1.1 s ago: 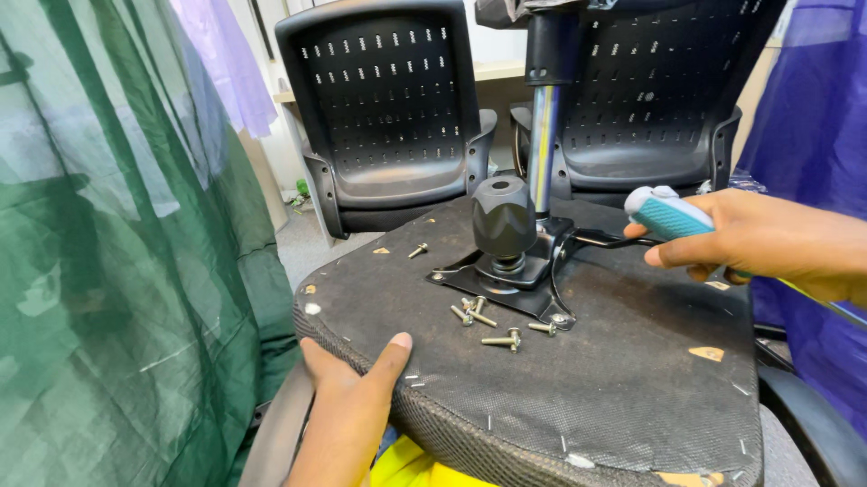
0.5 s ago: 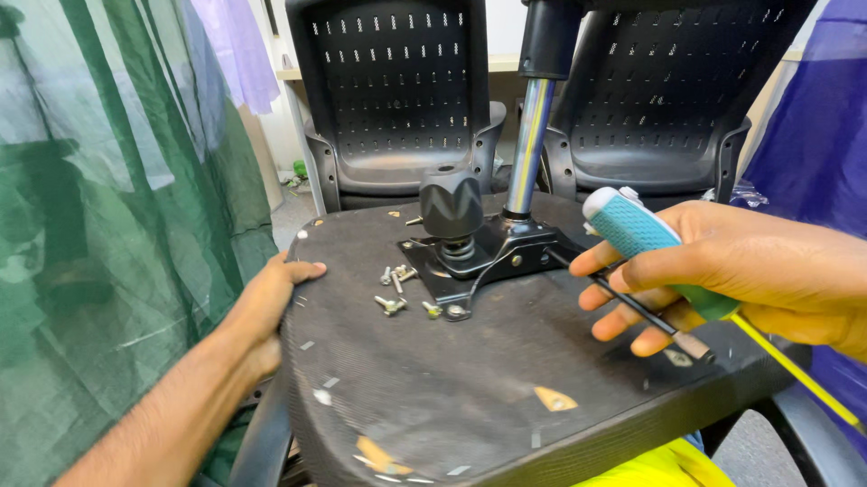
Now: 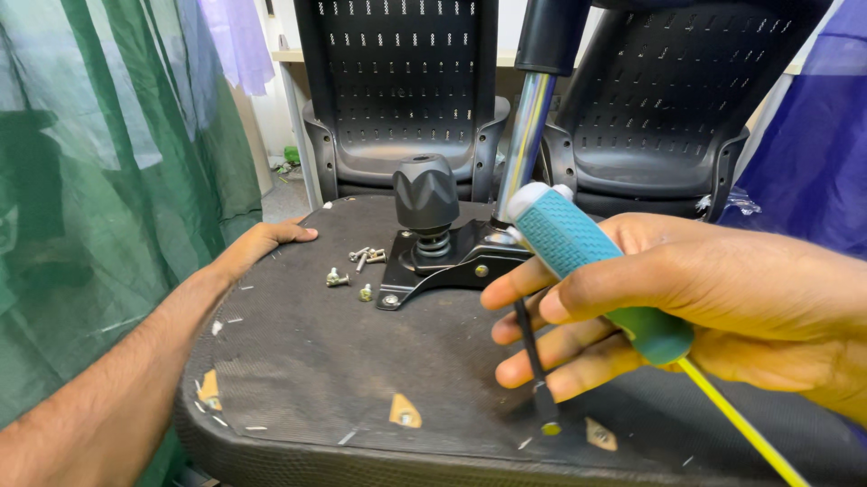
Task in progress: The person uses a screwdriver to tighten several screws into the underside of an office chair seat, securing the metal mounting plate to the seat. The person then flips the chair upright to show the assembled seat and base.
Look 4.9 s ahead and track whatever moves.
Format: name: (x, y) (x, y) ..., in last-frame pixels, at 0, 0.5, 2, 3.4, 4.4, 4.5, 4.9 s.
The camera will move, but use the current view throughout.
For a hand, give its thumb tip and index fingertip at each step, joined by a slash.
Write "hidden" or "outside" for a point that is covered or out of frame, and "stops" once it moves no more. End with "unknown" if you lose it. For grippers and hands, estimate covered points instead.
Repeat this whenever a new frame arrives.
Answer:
black office chair seat with metal mounting plate: (467, 325) (465, 326) (490, 326) (503, 335) (511, 330) stops
teal-handled screwdriver: (643, 325) (586, 320) (676, 216) (852, 367) (610, 170) (602, 180) (591, 229)
left hand: (312, 239)/(322, 233) (327, 235)/(329, 234) (301, 335)/(341, 330) (325, 232)/(338, 241) (336, 239)/(347, 254) stops
right hand: (550, 306)/(515, 291) (509, 314)/(472, 306) (637, 230)/(661, 254) (776, 388)/(772, 413) (577, 140)/(584, 150) (569, 160)/(576, 169) (567, 203)/(567, 215)

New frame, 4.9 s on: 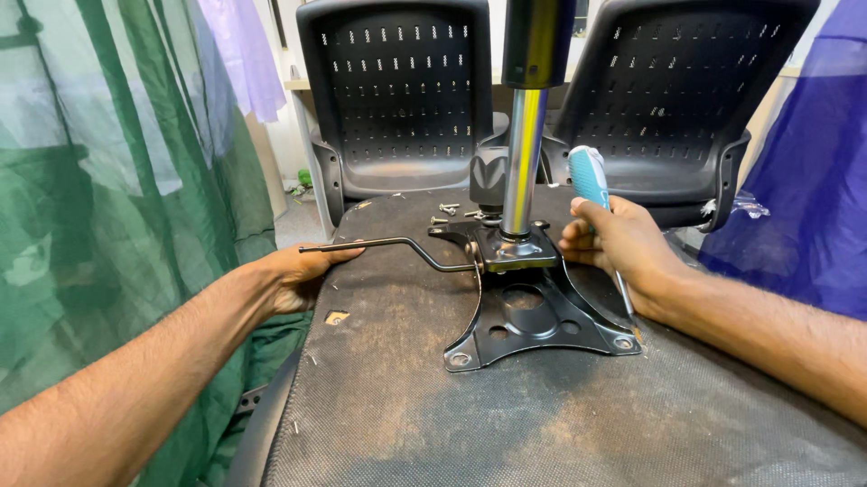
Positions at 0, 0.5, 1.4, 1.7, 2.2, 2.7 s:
black office chair seat with metal mounting plate: (528, 325) (553, 334) stops
teal-handled screwdriver: (601, 227) (604, 230) (633, 212) (655, 182) (687, 158) (692, 172)
bunch of silver screws: (448, 211) (448, 211) hidden hidden hidden (550, 315)
left hand: (358, 249)/(368, 262) (423, 181)/(408, 176) (470, 198)/(475, 200) (472, 206)/(475, 209) (438, 178)/(433, 178) (554, 322)/(552, 324)
right hand: (575, 203)/(577, 215) (586, 196)/(582, 214) (613, 183)/(612, 195) (636, 159)/(635, 167) (662, 142)/(660, 144) (663, 165)/(653, 164)

